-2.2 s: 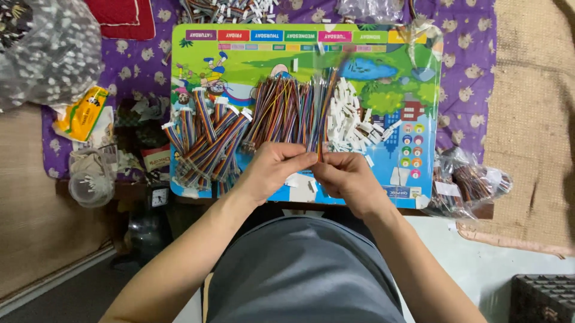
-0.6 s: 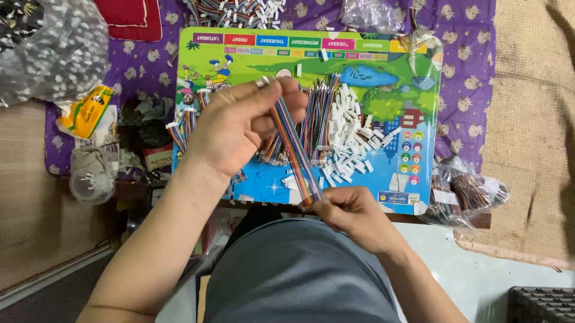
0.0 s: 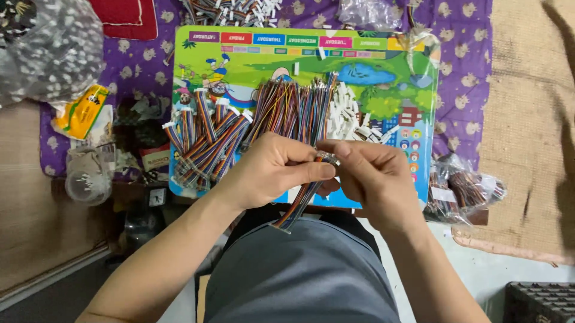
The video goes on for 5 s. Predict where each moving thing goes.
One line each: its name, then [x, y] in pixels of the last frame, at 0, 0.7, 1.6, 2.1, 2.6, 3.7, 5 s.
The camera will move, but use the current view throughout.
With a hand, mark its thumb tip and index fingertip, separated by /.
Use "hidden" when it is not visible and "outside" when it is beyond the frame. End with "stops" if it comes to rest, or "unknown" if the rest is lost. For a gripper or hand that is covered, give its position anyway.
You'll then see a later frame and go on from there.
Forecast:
multicolored wire bundle: [304, 195] [297, 181] [283, 204] [289, 195] [265, 200] [265, 197] [283, 171]
white plastic connector: hidden hidden [339, 185] [316, 179] [322, 179] [322, 179] [317, 174]
left hand: [341, 173]/[327, 191] [326, 163]/[327, 179] [317, 189]/[316, 200] [317, 200]/[314, 209] [311, 197]/[309, 203] [308, 192]/[307, 197] [302, 179]/[302, 196]
right hand: [335, 145]/[315, 148] [346, 146]/[331, 168] [330, 167]/[321, 159] [319, 191]/[314, 184] [327, 188]/[319, 179] [323, 184]/[323, 179] [313, 180]/[316, 175]

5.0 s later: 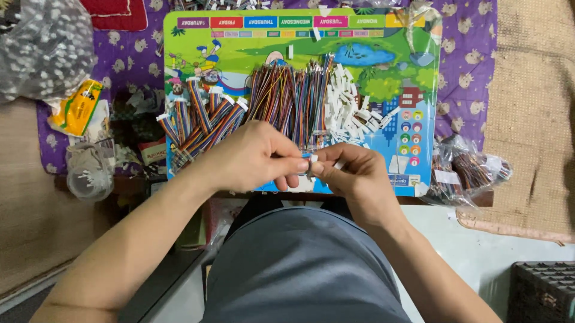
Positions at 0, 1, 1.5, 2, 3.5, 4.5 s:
multicolored wire bundle: [279, 158] [278, 157] [282, 155] [276, 156] [217, 114] [217, 114]
multicolored wire bundle: hidden hidden hidden hidden [318, 79] [299, 168]
white plastic connector: [314, 161] [318, 155] [314, 150] [308, 150] [249, 95] [249, 95]
left hand: [299, 166]/[300, 184] [300, 164]/[305, 175] [301, 160]/[302, 173] [296, 161]/[294, 170] [322, 138]/[319, 148] [334, 135]/[328, 149]
right hand: [311, 167]/[314, 161] [315, 162]/[317, 157] [313, 157]/[314, 154] [308, 157]/[310, 155] [318, 147]/[318, 166] [344, 118]/[344, 163]

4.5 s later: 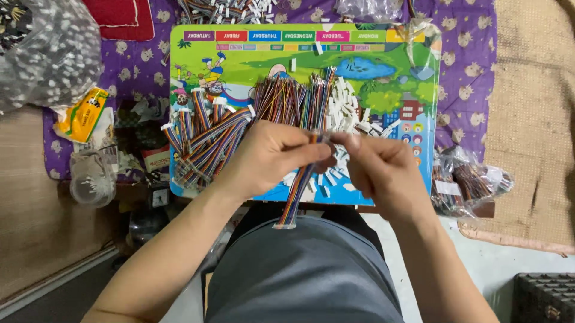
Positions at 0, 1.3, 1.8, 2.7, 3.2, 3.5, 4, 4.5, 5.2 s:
multicolored wire bundle: [300, 182] [293, 177] [285, 190] [288, 176] [268, 190] [268, 192] [265, 188] [295, 166] [291, 167]
white plastic connector: hidden hidden [336, 161] [327, 169] [333, 173] [330, 174] [328, 171] [326, 168] [322, 170]
left hand: [334, 150]/[328, 163] [332, 142]/[331, 162] [325, 179]/[324, 191] [326, 182]/[326, 191] [314, 191]/[314, 198] [310, 188]/[312, 198] [311, 188]/[311, 194] [313, 178]/[314, 186] [308, 177]/[314, 193]
right hand: [344, 134]/[343, 177] [352, 121]/[327, 125] [337, 172]/[333, 156] [328, 183]/[322, 172] [338, 184]/[332, 172] [337, 187]/[328, 171] [332, 180]/[328, 168] [323, 174]/[326, 167] [318, 176]/[320, 169]

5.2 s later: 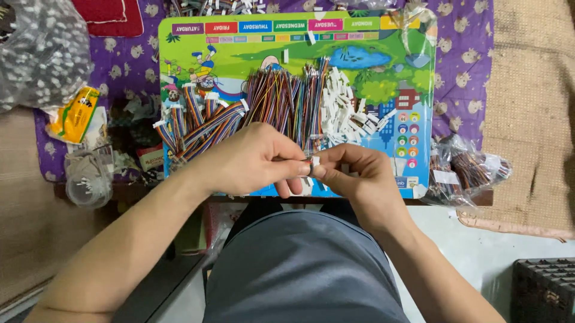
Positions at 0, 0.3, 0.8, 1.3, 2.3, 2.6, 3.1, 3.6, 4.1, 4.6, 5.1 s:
multicolored wire bundle: [283, 161] [298, 166] [289, 156] [247, 147] [217, 133] stops
multicolored wire bundle: hidden hidden [317, 99] [317, 99] [319, 100] [331, 97] [318, 98] [297, 103] [297, 170] [305, 180] [284, 182]
white plastic connector: [316, 162] [316, 162] [314, 154] [322, 149] [238, 100] stops
left hand: [301, 170]/[308, 187] [300, 165]/[302, 179] [301, 160]/[293, 173] [307, 157]/[298, 157] [288, 139]/[285, 138] [298, 139]/[299, 146] [329, 131]/[331, 155] [321, 134]/[327, 146] [323, 135]/[327, 147] [330, 161]/[339, 160] [331, 147]/[329, 157]
right hand: [312, 168]/[314, 162] [312, 167]/[313, 164] [312, 163]/[312, 157] [320, 158]/[320, 155] [304, 141]/[320, 136] [336, 134]/[329, 133] [321, 154]/[319, 162] [316, 168]/[320, 179] [345, 144]/[334, 151] [327, 135]/[322, 142] [341, 132]/[332, 133]

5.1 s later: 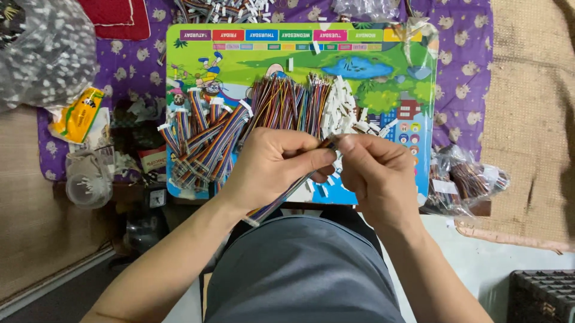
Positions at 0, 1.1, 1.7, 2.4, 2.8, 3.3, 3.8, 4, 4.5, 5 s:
multicolored wire bundle: [289, 188] [295, 181] [292, 192] [285, 172] [290, 187] [267, 197] stops
white plastic connector: hidden hidden hidden [323, 186] [319, 179] [326, 176] stops
left hand: [336, 155]/[334, 165] [333, 157]/[333, 169] [323, 183]/[323, 195] [319, 180]/[318, 189] [322, 203]/[322, 209] [313, 192]/[310, 198] stops
right hand: [345, 140]/[337, 141] [339, 140]/[329, 144] [328, 174]/[322, 162] [327, 196]/[321, 181] [324, 190]/[318, 181] [333, 187]/[324, 174] [332, 189]/[323, 177] [330, 186]/[321, 176] stops

